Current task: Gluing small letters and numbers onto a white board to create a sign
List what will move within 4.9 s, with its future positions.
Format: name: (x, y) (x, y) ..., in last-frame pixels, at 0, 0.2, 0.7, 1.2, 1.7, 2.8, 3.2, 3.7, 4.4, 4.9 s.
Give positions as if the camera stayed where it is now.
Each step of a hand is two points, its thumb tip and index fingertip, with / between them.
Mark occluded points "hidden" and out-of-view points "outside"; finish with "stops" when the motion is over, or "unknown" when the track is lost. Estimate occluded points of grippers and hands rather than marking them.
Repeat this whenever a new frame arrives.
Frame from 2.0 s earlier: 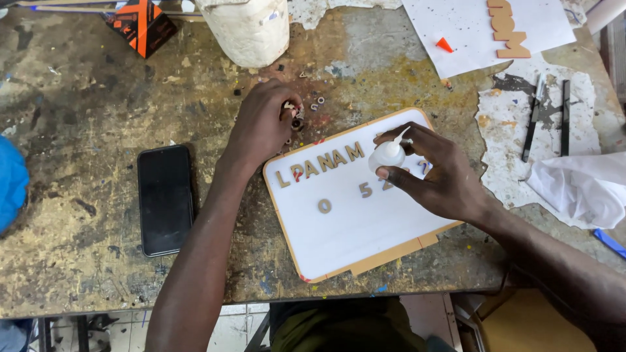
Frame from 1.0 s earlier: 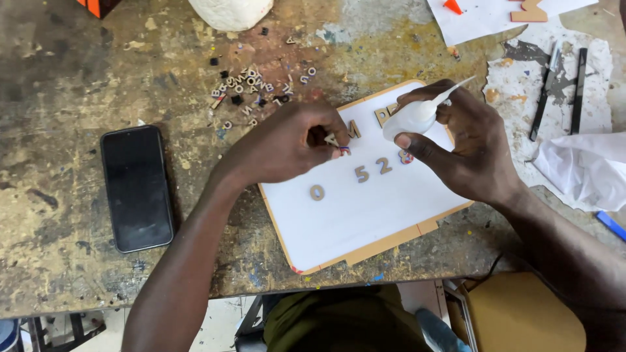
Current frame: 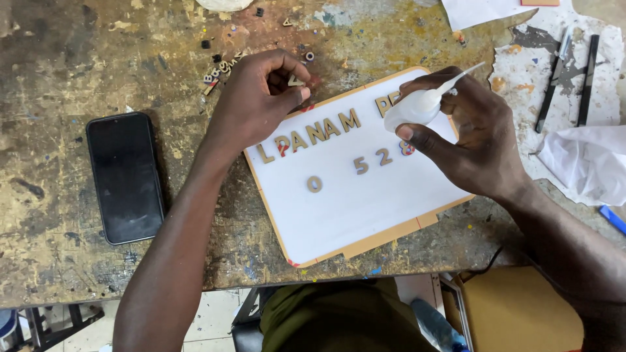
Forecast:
white plastic glue bottle: (414, 109) (414, 109) (420, 90) (447, 50) (454, 47) stops
small blue and tan number 4 cutout: (295, 82) (294, 79) (303, 77) (327, 102) (335, 107) (388, 147) (384, 172) (383, 174) (386, 151) (386, 158)
left hand: (306, 91)/(308, 86) (307, 86)/(307, 80) (297, 84)/(314, 69) (322, 108)/(332, 94) (331, 118)/(343, 100) (382, 150)/(379, 126) (381, 173)/(377, 149) (381, 174)/(376, 153) (380, 151)/(377, 150) (384, 152)/(383, 158)
right hand: (401, 128)/(406, 93) (401, 128)/(406, 93) (406, 106)/(413, 74) (436, 65)/(445, 33) (450, 75)/(463, 27) (395, 147)/(387, 142) (391, 172)/(383, 167) (389, 171)/(382, 169) (391, 152)/(386, 146) (402, 158)/(399, 156)

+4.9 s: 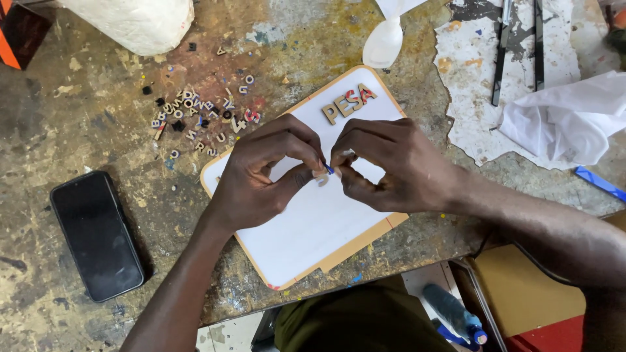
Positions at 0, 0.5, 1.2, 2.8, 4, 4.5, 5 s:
small blue and tan number 4 cutout: (329, 170) (339, 164) (341, 150) (316, 131) (336, 149) (337, 146) (347, 150)
left hand: (325, 165)/(321, 173) (321, 159)/(339, 156) (317, 159)/(340, 158) (308, 142)/(310, 129) (332, 153)/(338, 146) (329, 151)/(338, 143) (323, 157)/(338, 148)
right hand: (349, 165)/(342, 165) (347, 157)/(345, 164) (347, 147)/(348, 151) unknown

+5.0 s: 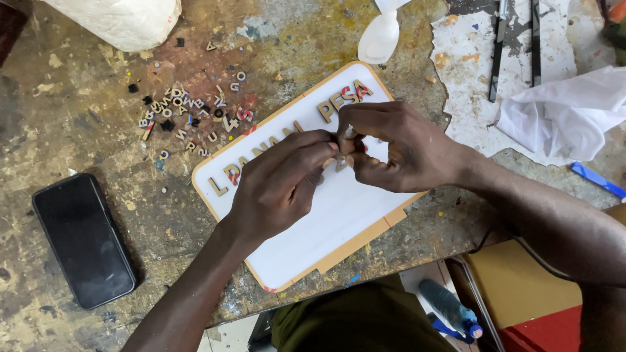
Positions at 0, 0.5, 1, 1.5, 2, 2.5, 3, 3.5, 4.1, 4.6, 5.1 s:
small blue and tan number 4 cutout: (341, 151) (343, 152) (326, 151) (329, 156) (334, 166) (330, 162) (333, 163) (337, 168) (302, 131) (313, 133) (333, 154)
left hand: (317, 158)/(333, 148) (310, 154)/(328, 146) (319, 154)/(322, 141) (322, 155)/(321, 146) (327, 163)/(331, 157) (322, 160)/(323, 150) (326, 159)/(325, 154) (331, 165)/(332, 158) (297, 139)/(299, 122) (304, 138)/(308, 123) (325, 154)/(330, 141)
right hand: (363, 159)/(351, 155) (346, 153)/(351, 156) (344, 150)/(339, 145) (334, 154)/(331, 151) (344, 156)/(344, 148) (337, 156)/(336, 152) (335, 154)/(339, 152) (349, 157)/(345, 155) (434, 99)/(438, 108) (403, 52)/(426, 67) (342, 165)/(346, 161)

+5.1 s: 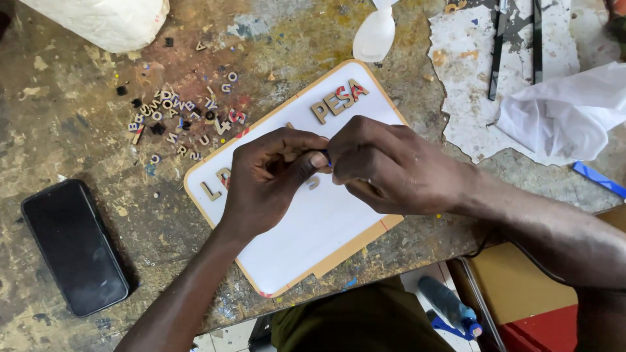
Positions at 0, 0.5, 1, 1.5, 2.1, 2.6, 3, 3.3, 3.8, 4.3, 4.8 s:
white plastic glue bottle: (375, 36) (375, 36) (375, 36) (375, 36) (375, 36) (375, 36) (375, 36) (375, 36) (375, 36) (375, 36) (366, 72)
small blue and tan number 4 cutout: (329, 159) (335, 167) (309, 146) (331, 161) (314, 143) (326, 144) (327, 145) (327, 151) (283, 164) (265, 196) (227, 245)
left hand: (321, 159)/(325, 145) (327, 167)/(333, 153) (302, 148)/(306, 135) (323, 158)/(329, 146) (306, 150)/(307, 134) (317, 151)/(313, 135) (320, 156)/(320, 135) (320, 159)/(321, 137) (280, 173)/(276, 154) (262, 206)/(257, 188) (227, 255)/(217, 236)
right hand: (338, 171)/(342, 168) (359, 197)/(355, 195) (359, 151)/(373, 156) (344, 175)/(344, 176) (430, 76)/(398, 88) (356, 128)/(353, 123) (336, 151)/(342, 154) (335, 156)/(340, 161) (349, 194)/(339, 192) (396, 40)/outside (361, 95)/(352, 58)

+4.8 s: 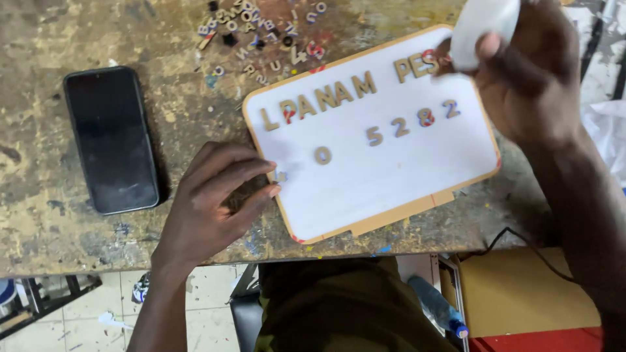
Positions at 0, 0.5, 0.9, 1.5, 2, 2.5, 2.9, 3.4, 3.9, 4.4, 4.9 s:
white plastic glue bottle: (484, 29) (411, 125) (396, 152) (392, 157) (392, 159) (385, 168) (393, 166) (395, 166) (409, 162) (445, 107) (477, 53)
small blue and tan number 4 cutout: (279, 177) (282, 170) (280, 167) (276, 167) (276, 169) (277, 168) (277, 168) (279, 169) (280, 168) (292, 161) (294, 161)
left hand: (276, 187)/(272, 165) (279, 177)/(275, 159) (276, 174)/(272, 158) (271, 172)/(269, 157) (270, 174)/(269, 158) (273, 175)/(268, 158) (273, 175)/(268, 158) (275, 175)/(269, 158) (275, 175)/(270, 159) (288, 163)/(286, 154) (288, 165)/(287, 154)
right hand: (478, 50)/(474, 10) (399, 146)/(398, 114) (384, 172)/(391, 134) (382, 176)/(388, 139) (385, 178)/(390, 143) (383, 185)/(384, 152) (387, 183)/(391, 149) (387, 183)/(394, 154) (401, 183)/(405, 143) (440, 126)/(446, 91) (458, 72)/(474, 27)

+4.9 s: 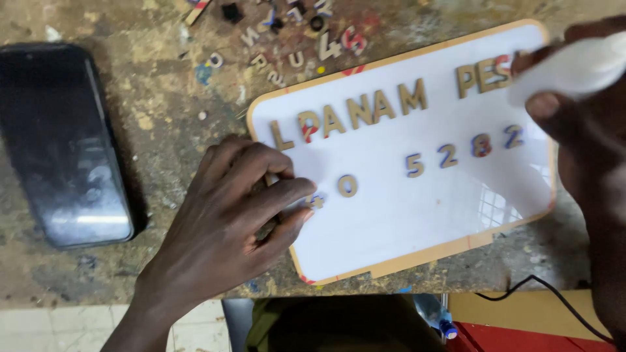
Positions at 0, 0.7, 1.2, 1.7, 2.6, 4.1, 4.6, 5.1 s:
white plastic glue bottle: (572, 71) (559, 15) stops
right hand: (538, 94)/(574, 32) (594, 26)/(601, 1) (344, 203)/(337, 194) (323, 196)/(328, 197) (320, 197)/(331, 200) (324, 199)/(323, 198) stops

